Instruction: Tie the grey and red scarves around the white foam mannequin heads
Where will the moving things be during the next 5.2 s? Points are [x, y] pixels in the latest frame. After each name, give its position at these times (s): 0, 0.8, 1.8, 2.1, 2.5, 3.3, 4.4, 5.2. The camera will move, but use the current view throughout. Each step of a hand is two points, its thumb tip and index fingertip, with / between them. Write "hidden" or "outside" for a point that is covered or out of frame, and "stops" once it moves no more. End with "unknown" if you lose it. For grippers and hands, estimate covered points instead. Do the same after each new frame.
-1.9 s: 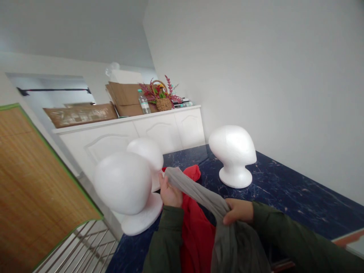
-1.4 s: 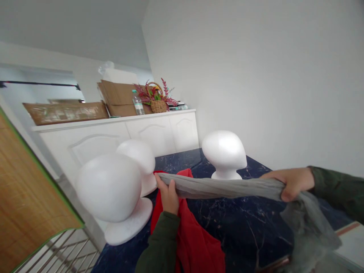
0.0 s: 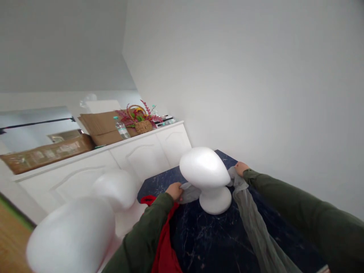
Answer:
grey scarf: [243, 199] [255, 211] [247, 219] [232, 227] [211, 221] [216, 241] [215, 225] [212, 217]
left hand: [182, 190]/[184, 191] [180, 210]/[181, 199] [182, 205]/[181, 197] [185, 207]/[188, 196] [195, 213]/[190, 197] [206, 218]/[197, 196] [185, 203]/[187, 205] unknown
right hand: [232, 165]/[233, 168] [247, 188]/[244, 192] [261, 229]/[252, 217] [224, 213]/[221, 211] [209, 209]/[208, 205] [201, 213]/[202, 207] [230, 200]/[227, 198] [228, 203]/[224, 199]

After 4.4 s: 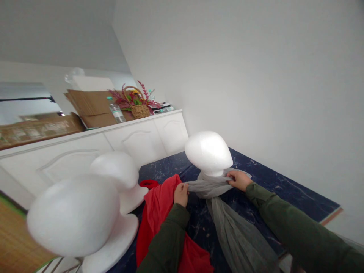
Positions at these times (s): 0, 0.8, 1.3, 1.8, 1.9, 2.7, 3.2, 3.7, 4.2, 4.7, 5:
white foam mannequin head: [209, 155] [209, 155] [209, 155] [209, 155] [209, 155] [209, 155] [209, 155] [209, 155] [209, 155] [205, 153] [214, 145]
right hand: [230, 182]/[227, 180] [228, 185]/[225, 182] [228, 169]/[230, 165] [226, 179]/[229, 181] [222, 182]/[226, 185] [218, 179]/[216, 179] [213, 180]/[212, 179] [223, 181]/[220, 176] [223, 179]/[225, 171] [225, 174]/[226, 167] [229, 167]/[229, 161]

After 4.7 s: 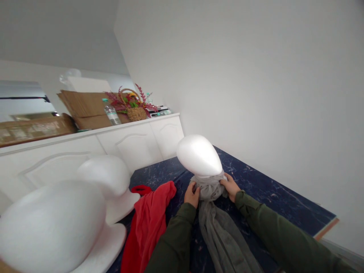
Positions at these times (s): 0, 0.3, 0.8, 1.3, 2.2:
grey scarf: [210, 212] [215, 205] [217, 188] [220, 183] [224, 172]
coral red scarf: [152, 217] [152, 217] [152, 217] [152, 217] [161, 240]
white foam mannequin head: [200, 158] [209, 150] [213, 140] [214, 140] [217, 141]
left hand: [198, 188]/[197, 182] [199, 187]/[195, 181] [200, 189]/[196, 183] [200, 189]/[197, 183] [172, 203]/[166, 198]
right hand: [220, 180]/[221, 173] [224, 173]/[225, 167] [223, 159]/[224, 155] unknown

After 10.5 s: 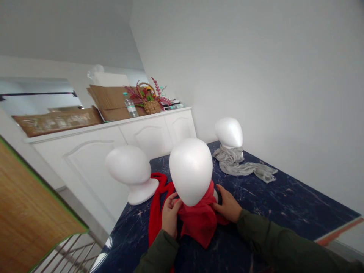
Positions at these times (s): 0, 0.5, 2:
coral red scarf: [199, 220] [210, 216] [254, 176]
dark red scarf: [158, 209] [158, 209] [178, 201]
white foam mannequin head: [191, 173] [198, 170] [252, 143]
left hand: [181, 199]/[178, 193] [187, 206]/[189, 192] [179, 209]/[182, 196]
right hand: [213, 204]/[214, 189] [219, 197]/[223, 180] [247, 186]/[246, 179]

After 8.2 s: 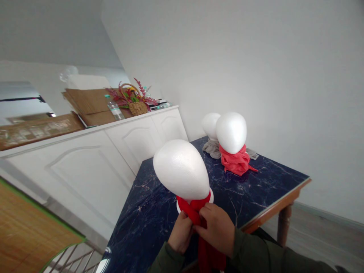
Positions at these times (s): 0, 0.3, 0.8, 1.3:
dark red scarf: [196, 212] [194, 214] [184, 220] [212, 211]
white foam mannequin head: [182, 172] [182, 172] [174, 175] [192, 166]
left hand: [201, 215]/[204, 206] [189, 211]/[191, 204] [165, 210]/[164, 204] [198, 193]/[200, 187]
right hand: [196, 230]/[201, 224] [209, 219]/[206, 219] [216, 197]/[216, 197] [233, 189]/[229, 186]

